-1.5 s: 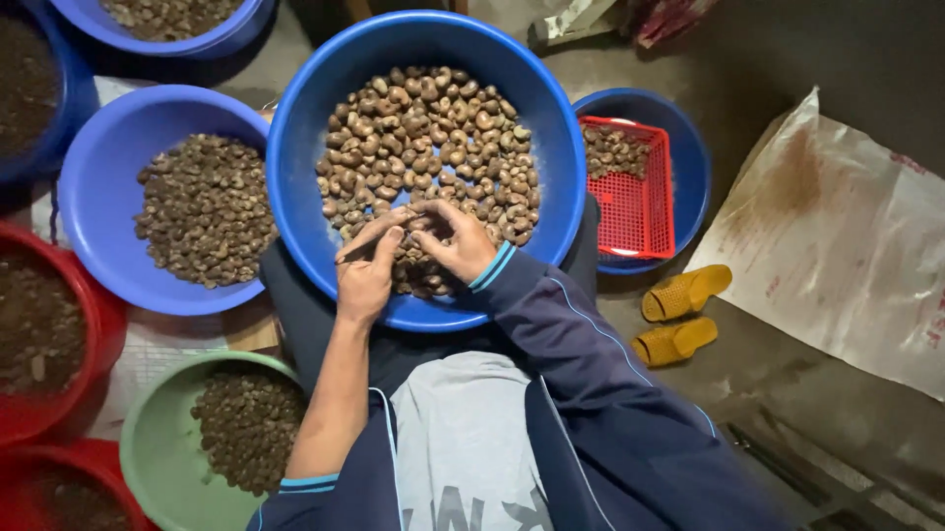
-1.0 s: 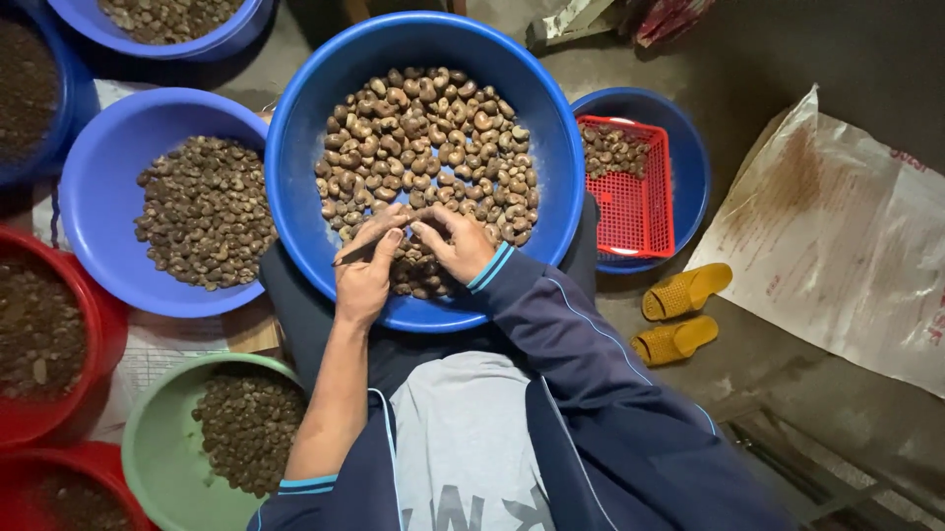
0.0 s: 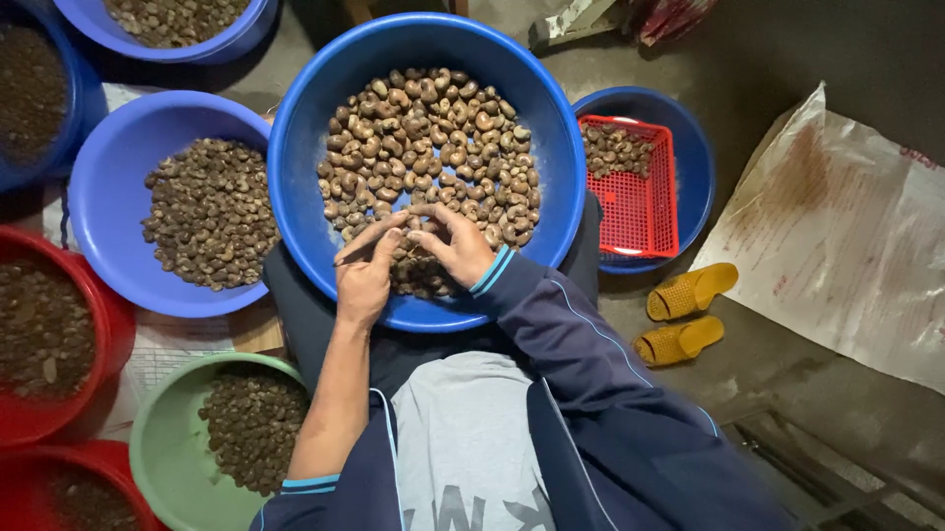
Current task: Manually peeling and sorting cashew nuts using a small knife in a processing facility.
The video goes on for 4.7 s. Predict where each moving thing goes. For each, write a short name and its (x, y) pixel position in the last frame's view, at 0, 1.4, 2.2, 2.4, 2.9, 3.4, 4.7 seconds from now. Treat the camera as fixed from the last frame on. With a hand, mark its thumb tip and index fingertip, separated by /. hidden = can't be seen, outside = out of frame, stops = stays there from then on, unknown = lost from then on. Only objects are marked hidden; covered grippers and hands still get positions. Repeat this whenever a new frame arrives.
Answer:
brown cashew nut: hidden hidden hidden (425, 195) (421, 213) (418, 218) (424, 220)
left hand: (400, 233)/(407, 221) (372, 222)/(378, 207) (378, 225)/(385, 212) (380, 222)/(386, 209) (396, 228)/(403, 217) (392, 229)/(400, 219) (403, 234)/(410, 225)
right hand: (417, 237)/(412, 213) (524, 174)/(526, 154) (437, 206)/(440, 192) (433, 204)/(442, 192) (429, 216)/(426, 205) (427, 223)/(425, 211) (429, 226)/(426, 202)

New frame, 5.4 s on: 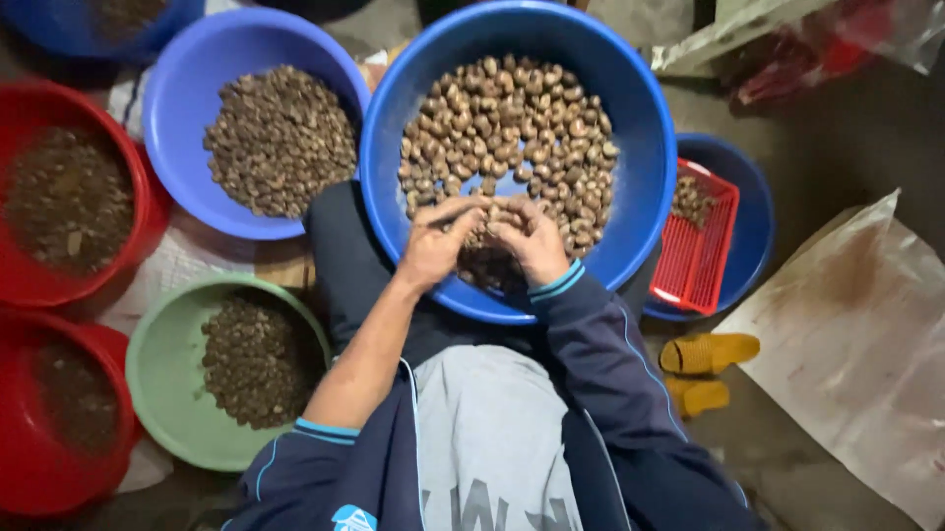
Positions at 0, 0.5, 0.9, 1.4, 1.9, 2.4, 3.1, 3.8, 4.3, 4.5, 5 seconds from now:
small dark knife: (444, 223) (440, 213) (444, 212) (449, 211) (451, 208) (440, 213) (441, 211) (442, 214) (458, 217) (460, 217) (462, 190)
brown cashew nut: (492, 215) (620, 195) hidden hidden hidden hidden hidden hidden hidden hidden hidden
brown cashew nut: hidden hidden hidden hidden (500, 194) (487, 202) (492, 201) (497, 207) (514, 211) (510, 212) (513, 201)
left hand: (479, 216)/(488, 208) (473, 204)/(482, 196) (475, 208)/(483, 203) (473, 208)/(483, 202) (475, 205)/(485, 195) (480, 209)/(490, 200) (480, 207)/(490, 200) (490, 209)/(496, 201) (499, 218)/(508, 209) (504, 215)/(512, 208) (498, 193)/(505, 187)
right hand: (493, 228)/(499, 202) (603, 206)/(630, 182) (691, 215)/(725, 199) (516, 210)/(515, 189) (501, 205)/(501, 186) (497, 204)/(500, 194) (505, 199)/(503, 192) (491, 214)/(503, 186) (502, 221)/(509, 196) (503, 224)/(507, 197) (511, 215)/(514, 186)

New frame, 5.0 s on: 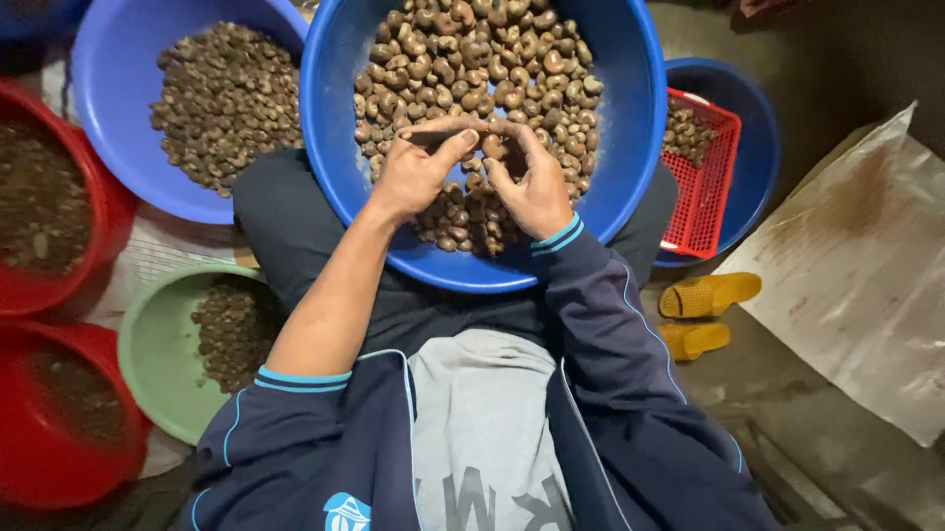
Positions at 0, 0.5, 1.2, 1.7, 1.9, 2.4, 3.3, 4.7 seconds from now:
small dark knife: (431, 139) (426, 140) (406, 132) (390, 126) (383, 124) (387, 127) (410, 144) (405, 140)
brown cashew nut: (492, 146) (482, 143) (628, 127) hidden hidden hidden hidden hidden
left hand: (472, 139)/(481, 130) (465, 128)/(475, 120) (440, 124)/(449, 109) (426, 116)/(434, 101) (422, 112)/(428, 97) (422, 114)/(429, 103) (455, 137)/(462, 125) (452, 134)/(460, 123)
right hand: (491, 162)/(492, 128) (485, 150)/(484, 129) (615, 142)/(634, 110) (668, 139)/(686, 110) (514, 114)/(516, 83) (478, 148)/(470, 115) (474, 146)/(476, 124) (480, 146)/(486, 126)

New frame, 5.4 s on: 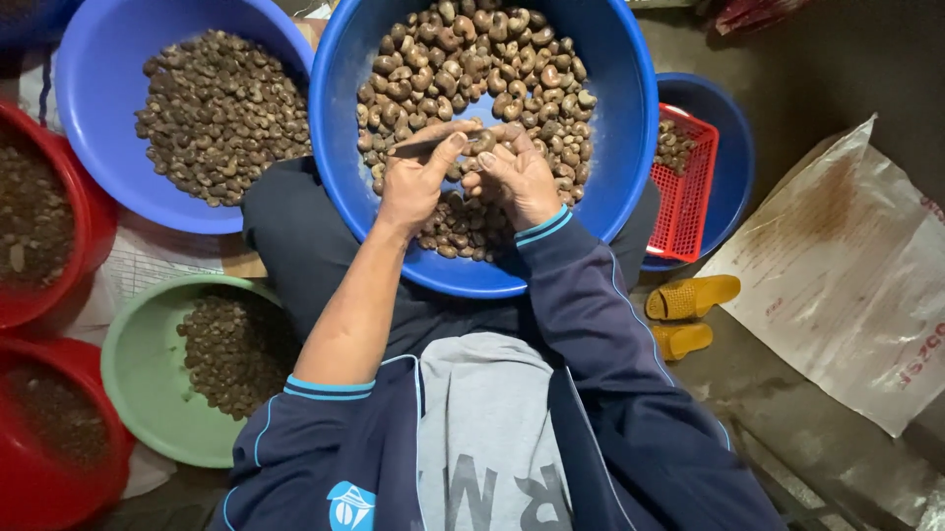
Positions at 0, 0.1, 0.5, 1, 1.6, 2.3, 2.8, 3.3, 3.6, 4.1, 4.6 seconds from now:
small dark knife: (418, 149) (424, 152) (425, 151) (430, 152) (448, 162) (416, 145) (414, 142) (414, 144) (418, 147) (420, 151) (421, 155)
brown cashew nut: (480, 143) (483, 144) (483, 144) (481, 150) (492, 157) (687, 193) hidden hidden hidden hidden hidden
left hand: (467, 139)/(475, 128) (469, 144)/(477, 131) (470, 146)/(476, 135) (468, 146)/(475, 137) (480, 159)/(486, 148) (445, 140)/(451, 129) (443, 137)/(447, 121) (442, 138)/(446, 120) (455, 142)/(461, 126) (457, 147)/(465, 130) (467, 151)/(473, 142)
right hand: (486, 156)/(491, 136) (490, 154)/(495, 134) (487, 153)/(495, 131) (475, 163)/(488, 136) (477, 167)/(488, 140) (682, 201)/(709, 186) (509, 150)/(498, 121) (486, 159)/(491, 139) (500, 140)/(497, 123) (477, 157)/(483, 124) (483, 153)/(484, 130)

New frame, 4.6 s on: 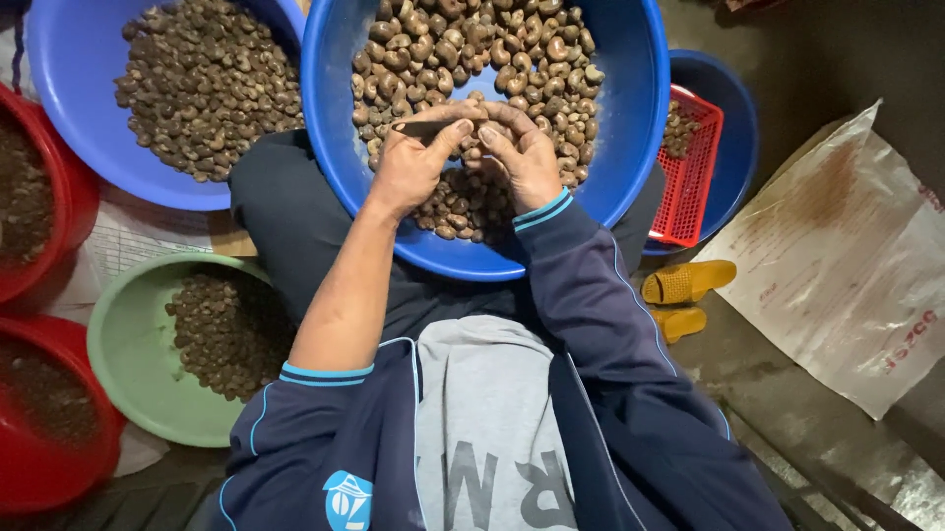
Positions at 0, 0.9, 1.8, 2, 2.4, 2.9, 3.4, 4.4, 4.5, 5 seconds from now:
brown cashew nut: (480, 124) (482, 131) (480, 126) (484, 127) (487, 125) (501, 126) (689, 166) hidden hidden hidden
brown cashew nut: hidden hidden hidden hidden hidden hidden hidden hidden (545, 97) (486, 113)
left hand: (472, 127)/(479, 117) (464, 132)/(472, 118) (468, 125)/(475, 116) (483, 130)/(491, 117) (480, 130)/(489, 118) (466, 122)/(473, 112) (450, 112)/(458, 102) (447, 120)/(454, 101) (445, 117)/(453, 98) (459, 126)/(467, 111)
right hand: (487, 130)/(488, 106) (479, 147)/(485, 112) (477, 139)/(482, 116) (485, 133)/(487, 113) (491, 133)/(494, 115) (507, 133)/(511, 115) (689, 167)/(700, 161) (533, 129)/(529, 111) (536, 128)/(534, 113) (503, 123)/(498, 108)

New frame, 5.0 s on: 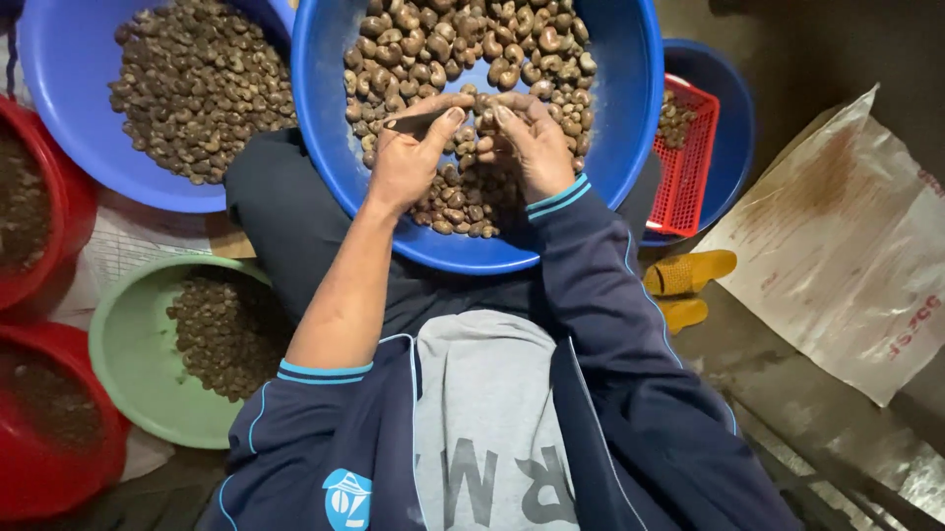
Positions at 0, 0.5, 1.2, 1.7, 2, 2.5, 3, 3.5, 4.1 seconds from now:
brown cashew nut: (486, 105) (484, 108) (482, 121) (482, 124) (482, 123) (491, 120) stops
left hand: (458, 119)/(466, 103) (470, 131)/(482, 117) (475, 119)/(481, 110) (475, 123)/(481, 113) (467, 115)/(472, 109) (469, 117)/(477, 110) (466, 119)/(474, 108) (470, 117)/(480, 106) (481, 127)/(492, 115)
right hand: (503, 115)/(499, 99) (488, 131)/(494, 100) (478, 136)/(490, 101) (477, 137)/(489, 104) (472, 139)/(489, 109) (476, 133)/(502, 112) (487, 127)/(510, 112) (483, 130)/(505, 111) (505, 124)/(495, 112)

